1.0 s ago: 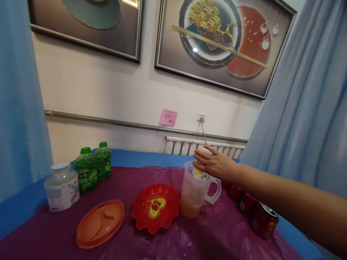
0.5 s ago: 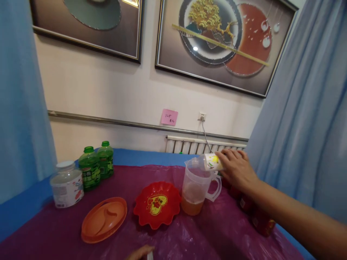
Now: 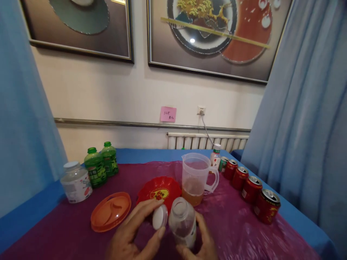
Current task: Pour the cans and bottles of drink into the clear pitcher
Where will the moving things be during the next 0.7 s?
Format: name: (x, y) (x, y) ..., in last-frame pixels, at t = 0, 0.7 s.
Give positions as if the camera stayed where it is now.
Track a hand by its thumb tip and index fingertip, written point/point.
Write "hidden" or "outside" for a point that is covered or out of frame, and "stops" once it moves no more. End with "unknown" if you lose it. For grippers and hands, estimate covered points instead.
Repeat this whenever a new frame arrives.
white bottle cap: (159, 217) (178, 214)
left hand: (161, 227)/(160, 203) (179, 224)/(182, 204)

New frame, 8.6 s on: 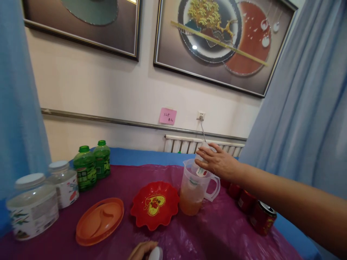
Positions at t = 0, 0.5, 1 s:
clear bottle with white, green and red label: (203, 160) (216, 162) (189, 227)
right hand: (205, 164)/(197, 162) (226, 167)/(221, 155) (193, 251)/(199, 220)

